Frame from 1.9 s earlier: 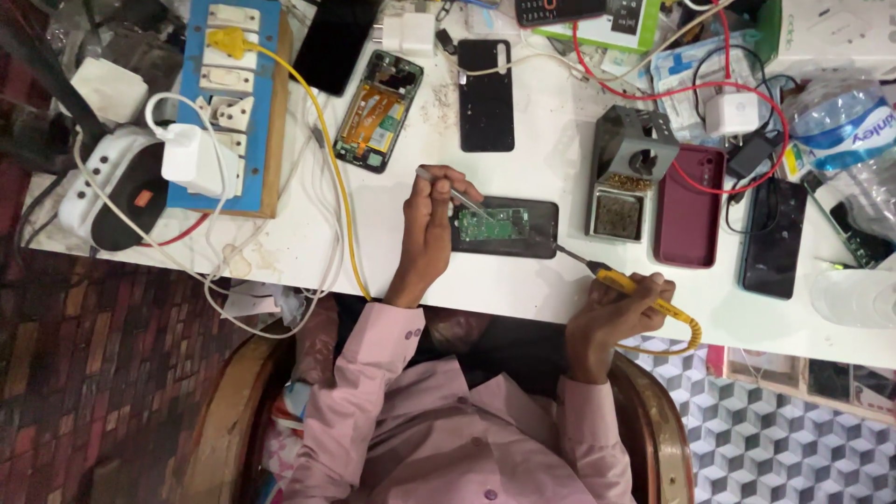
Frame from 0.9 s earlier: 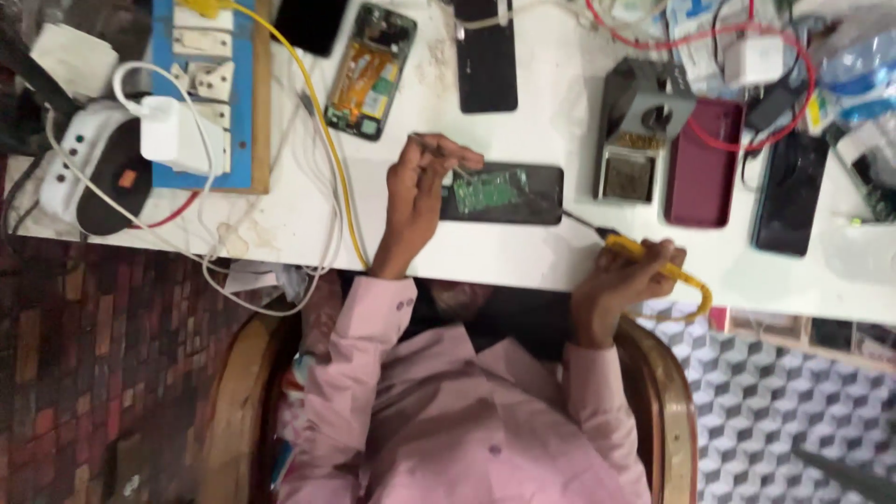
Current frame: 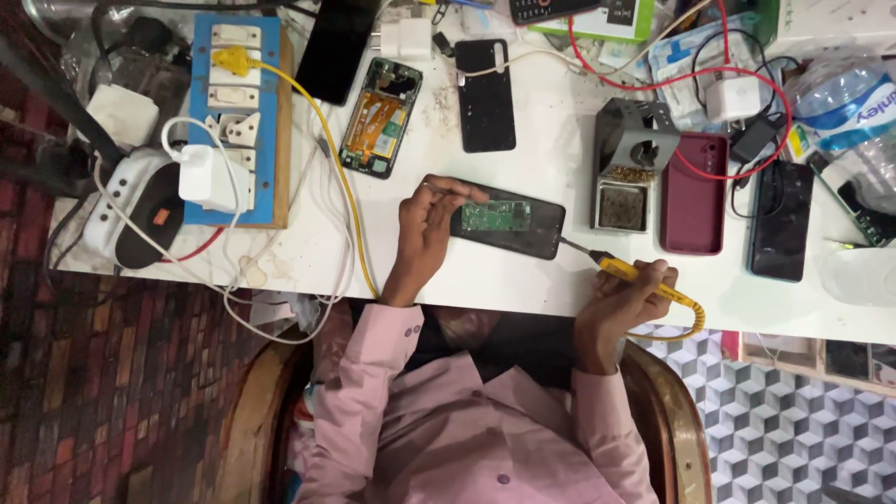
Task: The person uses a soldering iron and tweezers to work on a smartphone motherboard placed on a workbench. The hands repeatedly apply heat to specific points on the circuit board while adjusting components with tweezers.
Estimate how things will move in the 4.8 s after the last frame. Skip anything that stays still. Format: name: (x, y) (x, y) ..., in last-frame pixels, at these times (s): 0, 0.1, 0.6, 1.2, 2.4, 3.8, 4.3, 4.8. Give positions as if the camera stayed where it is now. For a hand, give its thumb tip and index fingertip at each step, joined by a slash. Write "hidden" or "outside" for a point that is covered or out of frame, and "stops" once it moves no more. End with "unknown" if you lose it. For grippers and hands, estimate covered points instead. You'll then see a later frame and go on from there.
left hand: (456, 191)/(466, 190) (458, 193)/(466, 190) (460, 194)/(465, 194) (459, 190)/(466, 193) (460, 192)/(472, 197) (463, 194)/(479, 199) stops

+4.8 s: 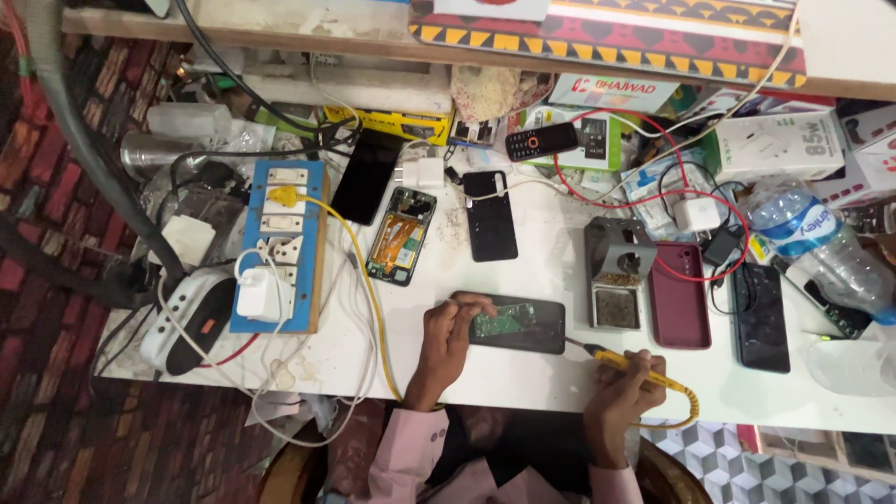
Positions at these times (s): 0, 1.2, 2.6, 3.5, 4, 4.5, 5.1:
metal tweezers: (466, 307) (459, 306) (459, 286) (486, 320) (488, 318) (502, 314) (494, 313)
left hand: (472, 303)/(487, 307) (467, 305)/(482, 306) (470, 282)/(477, 282) (481, 352)/(471, 337) (492, 355)/(479, 337) (496, 345)/(489, 329) (497, 346)/(487, 325)

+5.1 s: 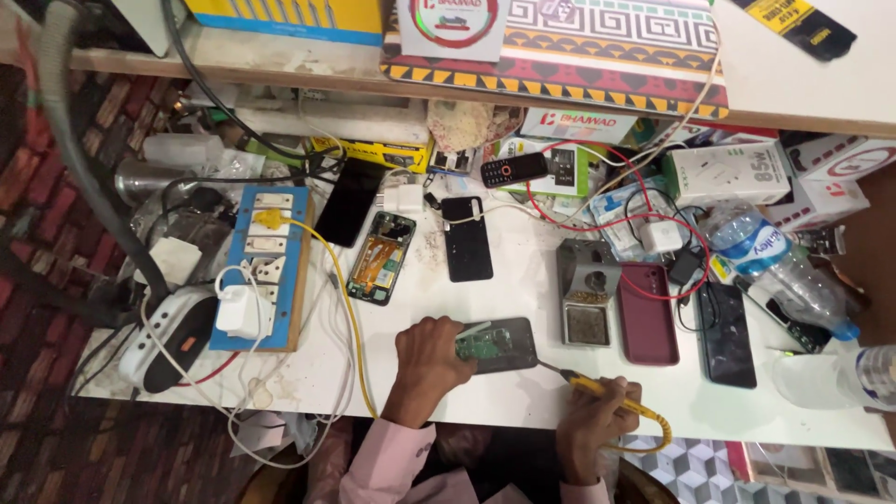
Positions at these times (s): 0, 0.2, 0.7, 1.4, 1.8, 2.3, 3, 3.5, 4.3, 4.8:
metal tweezers: (468, 332) (468, 331) (414, 345) (409, 304) (422, 318) (437, 321) (465, 314) (457, 327) (452, 317) (449, 319)
left hand: (470, 364)/(461, 344) (477, 350)/(467, 326) (397, 316)/(412, 311) (395, 295)/(408, 295) (418, 313)/(433, 317) (434, 312)/(447, 314) (468, 313)/(477, 317) (455, 322)/(465, 326) (453, 315)/(461, 307) (455, 317)/(461, 311)

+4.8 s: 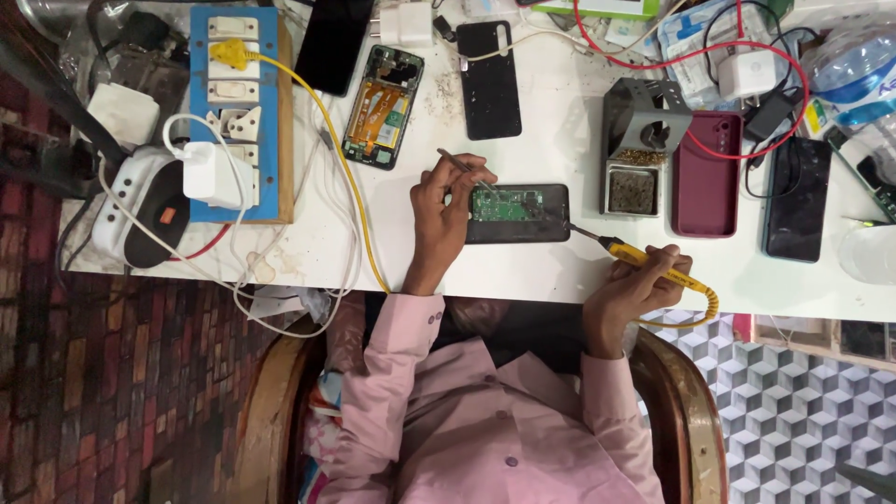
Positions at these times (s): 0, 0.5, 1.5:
left hand: (475, 169)/(482, 162) (481, 173)/(488, 179) (478, 177)/(485, 183)
right hand: (676, 249)/(648, 256) (681, 249)/(653, 256) (659, 239)/(635, 249)

